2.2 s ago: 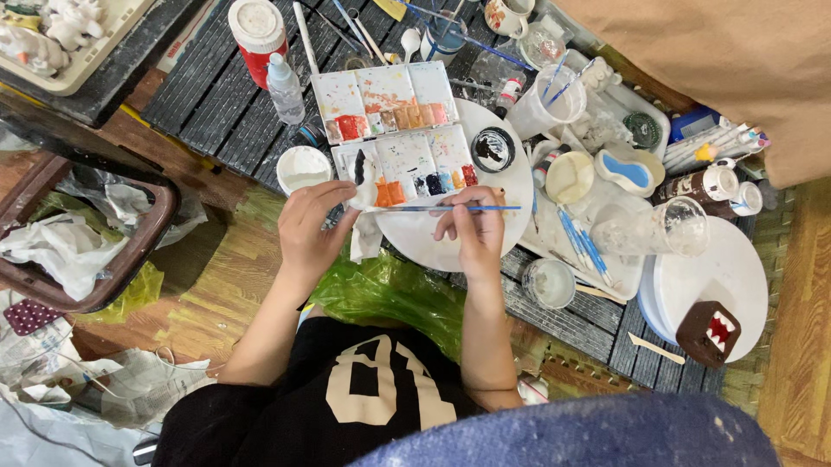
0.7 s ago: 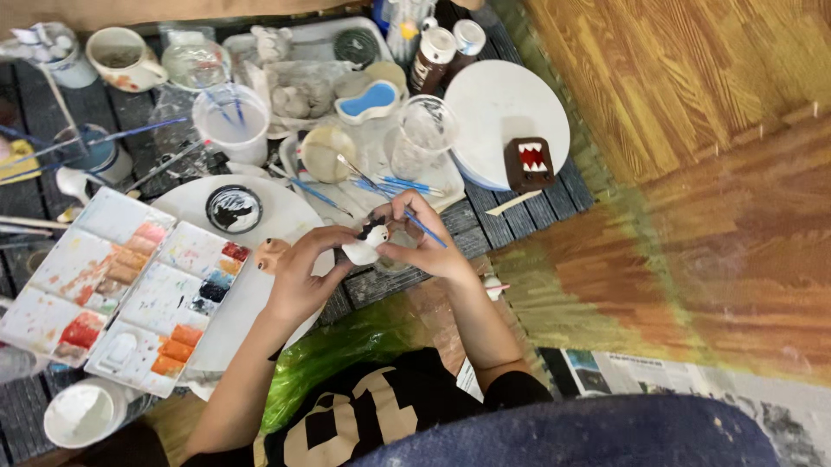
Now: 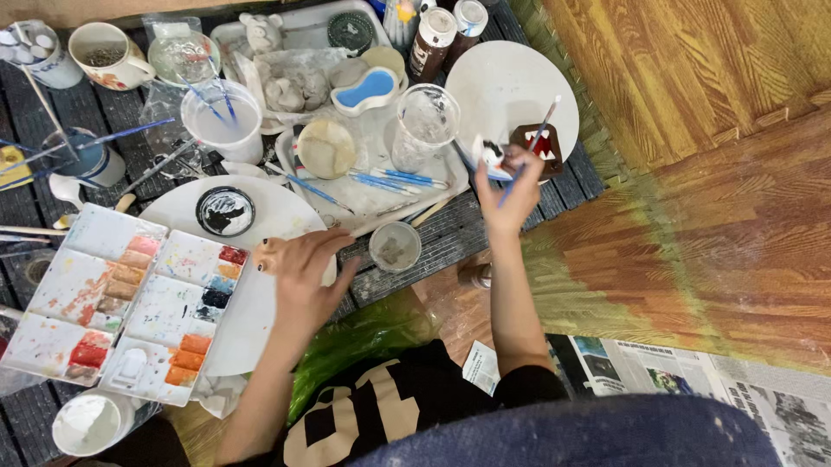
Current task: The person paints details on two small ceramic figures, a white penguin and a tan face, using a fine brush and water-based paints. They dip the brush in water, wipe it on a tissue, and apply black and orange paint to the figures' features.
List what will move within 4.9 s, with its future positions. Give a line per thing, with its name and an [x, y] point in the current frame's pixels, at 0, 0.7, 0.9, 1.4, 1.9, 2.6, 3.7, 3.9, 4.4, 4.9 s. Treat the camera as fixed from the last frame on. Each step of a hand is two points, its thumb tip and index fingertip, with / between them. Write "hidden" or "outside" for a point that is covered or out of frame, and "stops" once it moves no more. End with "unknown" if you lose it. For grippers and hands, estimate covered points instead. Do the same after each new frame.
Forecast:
white penguin figure: [491, 156] [464, 128] [456, 120] [423, 147] stops
fine blue paintbrush: [527, 156] [486, 129] [488, 128] [381, 249] [184, 360] [165, 382] [177, 386] [180, 383] [216, 331] [179, 247]
white paint jar with dark and blue label: [95, 422] [95, 422] [95, 422] [95, 422] [55, 456] outside outside outside outside outside
left hand: [357, 258]/[349, 237] [360, 257]/[353, 240] [333, 269]/[323, 256] [91, 461]/outside [96, 441]/outside outside outside outside outside outside
right hand: [478, 161]/[510, 159] [454, 139]/[475, 130] [451, 136]/[478, 128] [372, 242]/[361, 223] [164, 370]/[164, 370] [158, 382]/[159, 381] [172, 389]/[169, 386] [177, 386]/[172, 384] [199, 338]/[193, 335] [174, 271]/[135, 247]

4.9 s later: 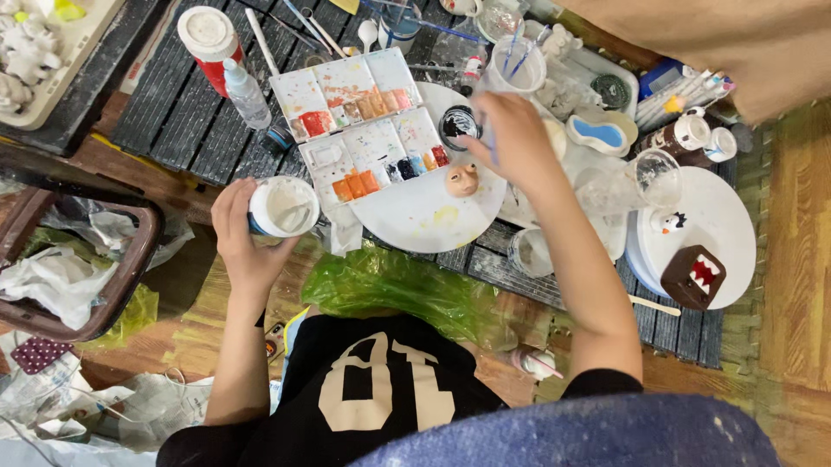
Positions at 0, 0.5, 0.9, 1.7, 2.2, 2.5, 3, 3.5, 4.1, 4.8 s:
fine blue paintbrush: [491, 135] [456, 114] [483, 125] [396, 214] [406, 226] [409, 213] [396, 234] [511, 192] [501, 184] [509, 189]
white paint jar with dark and blue label: [282, 209] [278, 212] [310, 206] [339, 224] [347, 243] [342, 228] [349, 246] [360, 222] [361, 222] [262, 202]
black jar lid: [460, 127] [451, 122] [418, 125] [368, 205] [379, 224] [387, 215] [383, 244] [395, 213] [396, 212] [271, 171]
left hand: [299, 224]/[254, 186] [297, 228]/[251, 190] [333, 226]/[289, 182] [354, 253]/[336, 188] [352, 273]/[350, 202] [369, 250]/[320, 205] [324, 215]/[360, 222] [365, 252]/[331, 197] [362, 252]/[331, 196] [273, 229]/[231, 195]
right hand: [463, 146]/[476, 112] [452, 143]/[457, 109] [416, 155]/[467, 117] [358, 226]/[385, 212] [370, 236]/[397, 225] [374, 221]/[400, 220] [367, 258]/[400, 241] [481, 183]/[502, 196] [471, 175]/[487, 177] [480, 182]/[495, 190]

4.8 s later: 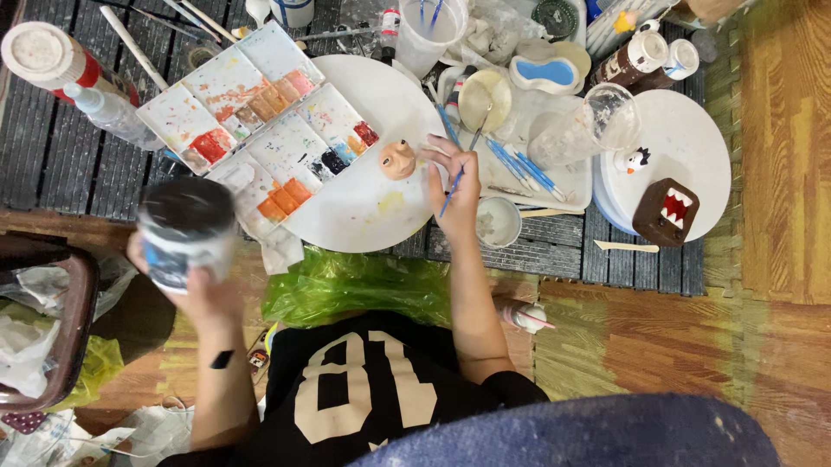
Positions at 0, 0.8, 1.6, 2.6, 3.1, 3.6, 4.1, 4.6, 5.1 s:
fine blue paintbrush: [464, 166] [470, 177] [390, 232] [361, 280] [439, 237] [440, 225] stops
white paint jar with dark and blue label: [186, 243] [175, 220] [160, 216] stops
black jar lid: [186, 208] [159, 213] [141, 212] stops
tan ceramic face: [397, 160] [397, 160] [397, 160] [397, 160] [392, 180] [378, 190] stops
white folding paint palette: [258, 127] [258, 127] [258, 127] [258, 127] [281, 101] [308, 86] stops
paint-stained white turntable: [353, 153] [353, 153] [353, 153] [353, 153] [349, 162] [340, 173] stops
white tissue: [278, 249] [278, 249] [267, 247] [259, 237] stops
left hand: [208, 267]/[158, 237] [218, 214]/[140, 234] [277, 252]/[252, 229] [249, 263]/[231, 247] [281, 251]/[253, 228] [324, 243]/[307, 222] [381, 209]/[370, 203] [368, 205]/[366, 196] [378, 221]/[376, 207]
right hand: [432, 164]/[449, 170] [443, 173]/[458, 180] [360, 231]/[376, 231] [324, 267]/[338, 259] [411, 225]/[425, 233] [411, 214]/[424, 221] [409, 219]/[422, 225] stops

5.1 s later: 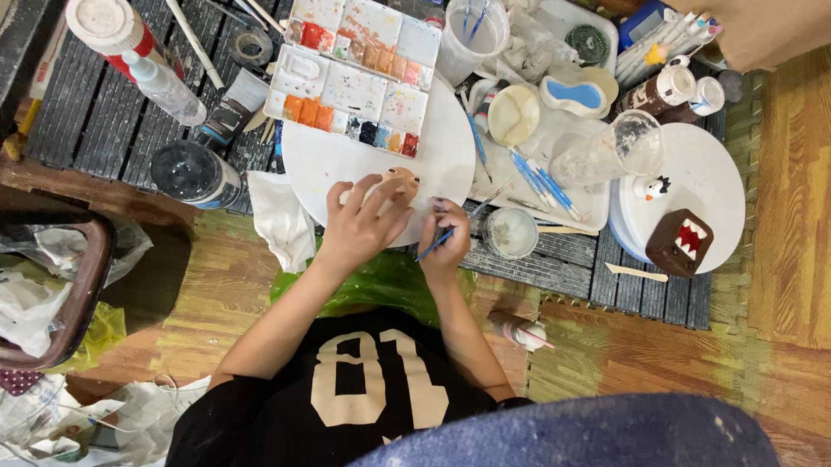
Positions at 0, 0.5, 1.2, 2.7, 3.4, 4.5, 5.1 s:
fine blue paintbrush: [458, 224] [457, 225] [516, 157] outside outside outside outside
left hand: [406, 208]/[407, 193] [409, 191]/[388, 160] [359, 218]/[357, 214] [348, 193]/[343, 193] [352, 184]/[346, 185] [352, 189]/[345, 191] [353, 191]/[345, 193]
right hand: [431, 215]/[442, 221] [428, 215]/[439, 220] [554, 168]/[538, 168] outside outside outside outside

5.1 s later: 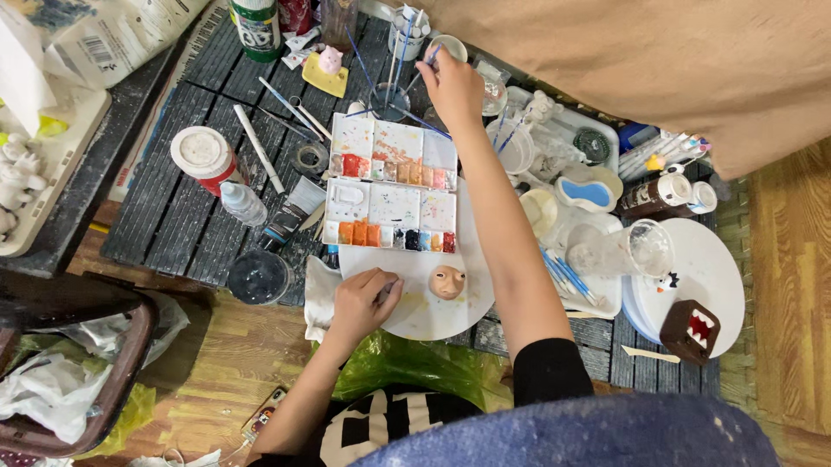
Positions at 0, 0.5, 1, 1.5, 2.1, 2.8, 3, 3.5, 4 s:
fine blue paintbrush: [422, 71] [420, 73] [425, 77] [433, 73] [445, 107] [473, 221] [401, 304] [372, 345] [379, 349]
white tissue: [321, 297] [321, 297] [321, 297] [321, 297] [331, 300] [336, 299] [335, 299] [343, 292] [343, 290]
left hand: [399, 282]/[393, 283] [397, 281]/[392, 284] [397, 283]/[392, 285] [396, 284]/[389, 288] [328, 294]/[318, 285] [327, 299]/[318, 288] [329, 305]/[305, 294] [324, 317]/[332, 304] [324, 315]/[330, 303]
right hand: [418, 64]/[432, 61] [418, 65]/[429, 65] [425, 70]/[432, 67] [436, 65]/[443, 66] [461, 86]/[454, 94] [461, 219]/[460, 218] [401, 307]/[407, 305] [375, 350]/[379, 346] [374, 346]/[375, 342]

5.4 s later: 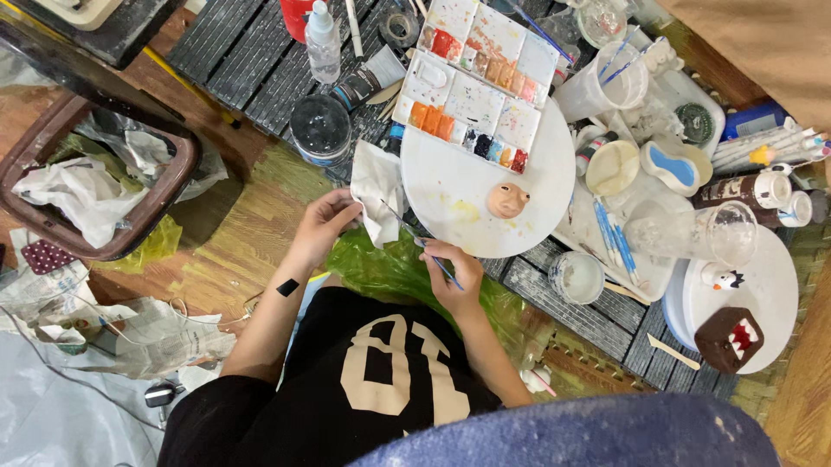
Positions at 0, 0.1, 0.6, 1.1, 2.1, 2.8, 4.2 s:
fine blue paintbrush: [422, 245] [416, 245] [405, 248] [431, 243] [519, 229] [580, 227] [584, 56]
white tissue: [378, 192] [379, 192] [379, 193] [380, 190] [408, 171] stops
left hand: [357, 207]/[362, 196] [359, 209]/[365, 200] [368, 216]/[369, 201] [369, 207]/[369, 194] [454, 204]/[459, 179] [450, 188]/[456, 185] [459, 223]/[470, 196]
right hand: [428, 253]/[431, 248] [421, 253]/[423, 246] [409, 256]/[409, 249] [438, 248]/[439, 244] [544, 239]/[538, 238] [604, 234]/[599, 235] [584, 49]/[581, 52]

